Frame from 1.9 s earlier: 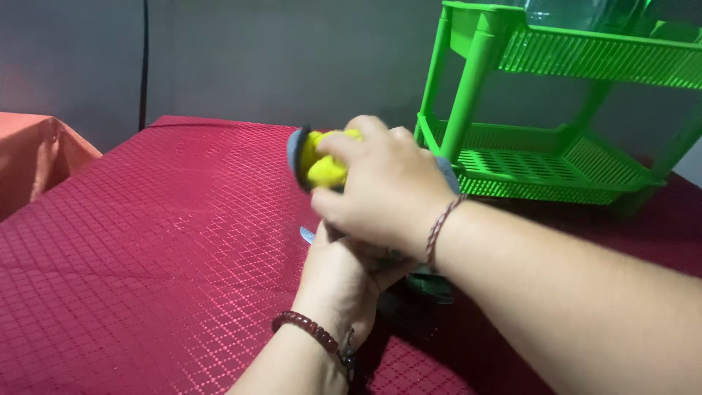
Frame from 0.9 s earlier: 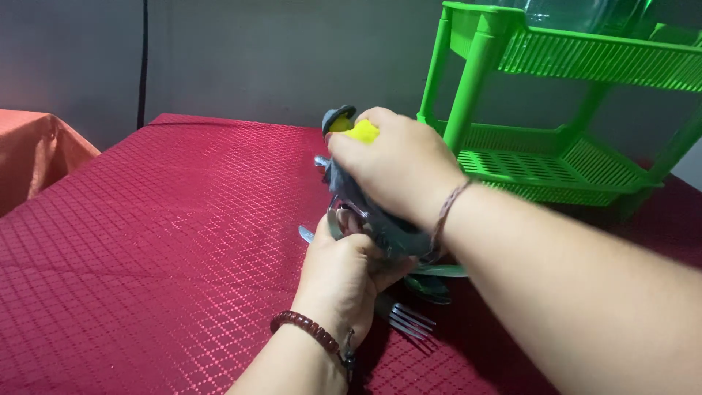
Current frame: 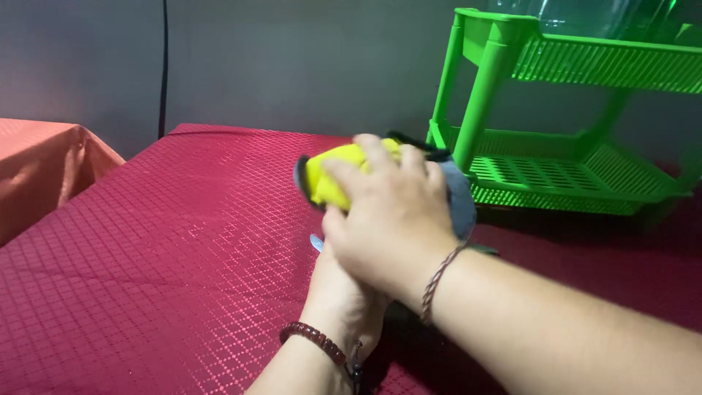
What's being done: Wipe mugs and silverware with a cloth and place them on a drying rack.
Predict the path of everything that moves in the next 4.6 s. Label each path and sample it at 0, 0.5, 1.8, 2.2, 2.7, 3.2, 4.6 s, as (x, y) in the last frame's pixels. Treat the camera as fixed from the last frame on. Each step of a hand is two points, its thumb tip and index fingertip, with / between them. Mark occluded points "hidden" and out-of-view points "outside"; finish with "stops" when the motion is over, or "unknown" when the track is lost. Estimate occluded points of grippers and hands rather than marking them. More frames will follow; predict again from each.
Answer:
yellow and grey cloth: (356, 176) (368, 188) (374, 172) (380, 182) (379, 186) (373, 177) (370, 182)
clear glass mug: (378, 232) (373, 233) (372, 250) (374, 248) (376, 245) (377, 243) (379, 267)
left hand: (377, 224)/(386, 204) (382, 253)/(372, 220) (387, 244)/(377, 221) (368, 216)/(386, 216) (364, 213)/(383, 211) (383, 251)/(372, 227) (378, 211)/(386, 203)
right hand: (335, 202)/(338, 159) (348, 159)/(361, 146) (350, 195)/(377, 138) (346, 228)/(366, 143) (348, 229)/(366, 151) (351, 186)/(372, 151) (350, 218)/(361, 145)

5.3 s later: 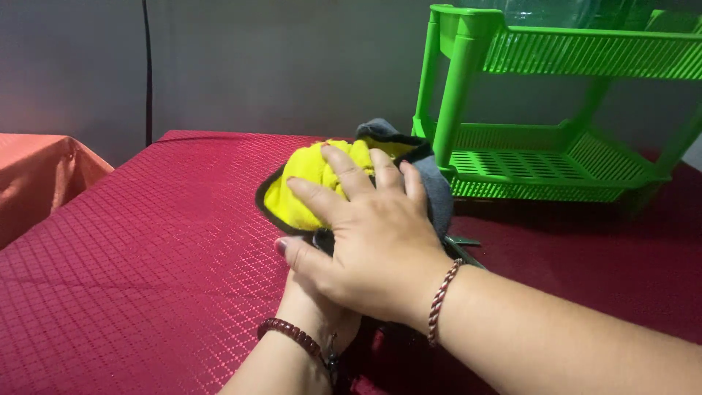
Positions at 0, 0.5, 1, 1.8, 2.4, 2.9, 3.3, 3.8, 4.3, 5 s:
yellow and grey cloth: (346, 179) (342, 177) (349, 176) (357, 180) (356, 175) (345, 174) (335, 185) (343, 180) (369, 193) (349, 181)
clear glass mug: hidden hidden (365, 231) hidden hidden (362, 240) (365, 265) (363, 256) (366, 226) (360, 233)
left hand: (331, 209)/(367, 197) (345, 224)/(365, 202) (366, 245)/(366, 214) (342, 208)/(370, 199) (330, 208)/(364, 199) (370, 241)/(366, 207) (353, 214)/(369, 203) (364, 224)/(369, 210) (374, 256)/(360, 226) (368, 241)/(362, 205)
right hand: (295, 243)/(308, 171) (305, 223)/(329, 155) (327, 180)/(341, 150) (302, 236)/(304, 180) (304, 234)/(315, 172) (321, 182)/(340, 149) (315, 217)/(312, 151) (324, 196)/(343, 154) (335, 157)/(347, 151) (317, 183)/(331, 146)

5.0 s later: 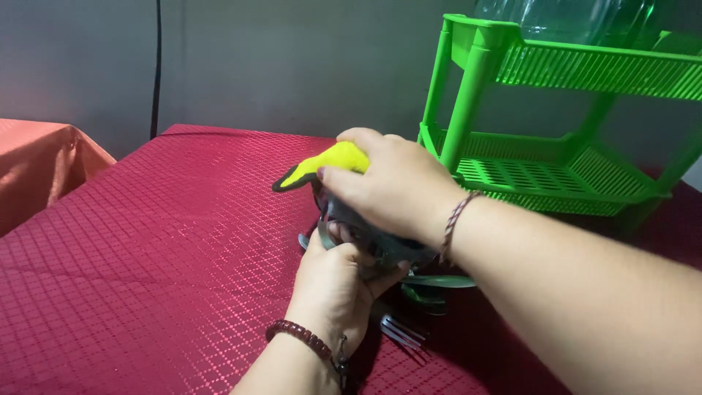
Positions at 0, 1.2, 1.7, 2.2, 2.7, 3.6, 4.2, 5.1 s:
yellow and grey cloth: (353, 181) (351, 172) (355, 177) (341, 177) (368, 191) (335, 183) (379, 166) (478, 172)
clear glass mug: (362, 233) hidden hidden hidden (364, 226) (364, 232) (374, 209) (427, 213)
left hand: (370, 241)/(364, 206) (347, 210)/(367, 199) (348, 214)/(369, 208) (358, 219)/(366, 200) (375, 252)/(365, 216) (365, 236)/(365, 207) (376, 216)/(375, 190) (390, 225)/(397, 229)
right hand: (322, 181)/(336, 145) (305, 228)/(301, 173) (307, 229)/(308, 166) (312, 201)/(323, 152) (332, 159)/(340, 159) (318, 184)/(320, 136) (349, 144)/(363, 91) (457, 126)/(439, 134)

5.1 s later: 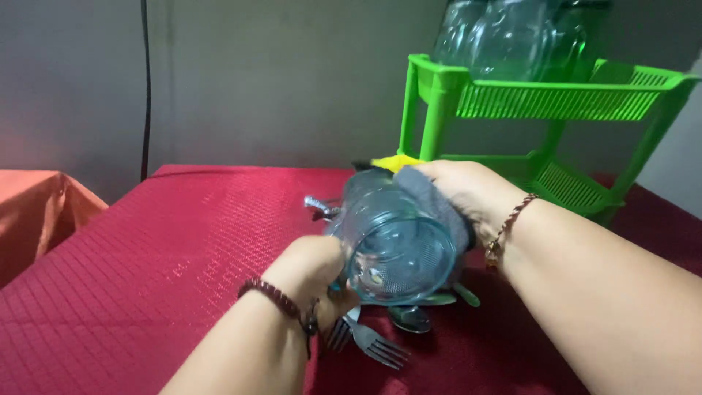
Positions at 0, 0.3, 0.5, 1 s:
yellow and grey cloth: (428, 197) (436, 165) (411, 217) (403, 246)
clear glass mug: (389, 236) (362, 213) (348, 215) (384, 184)
left hand: (357, 249)/(364, 252) (339, 252)/(355, 250) (333, 252)/(345, 248) (349, 224)/(353, 225)
right hand: (406, 159)/(392, 166) (464, 130)/(445, 142) (396, 214)/(393, 216) (426, 225)/(390, 214)

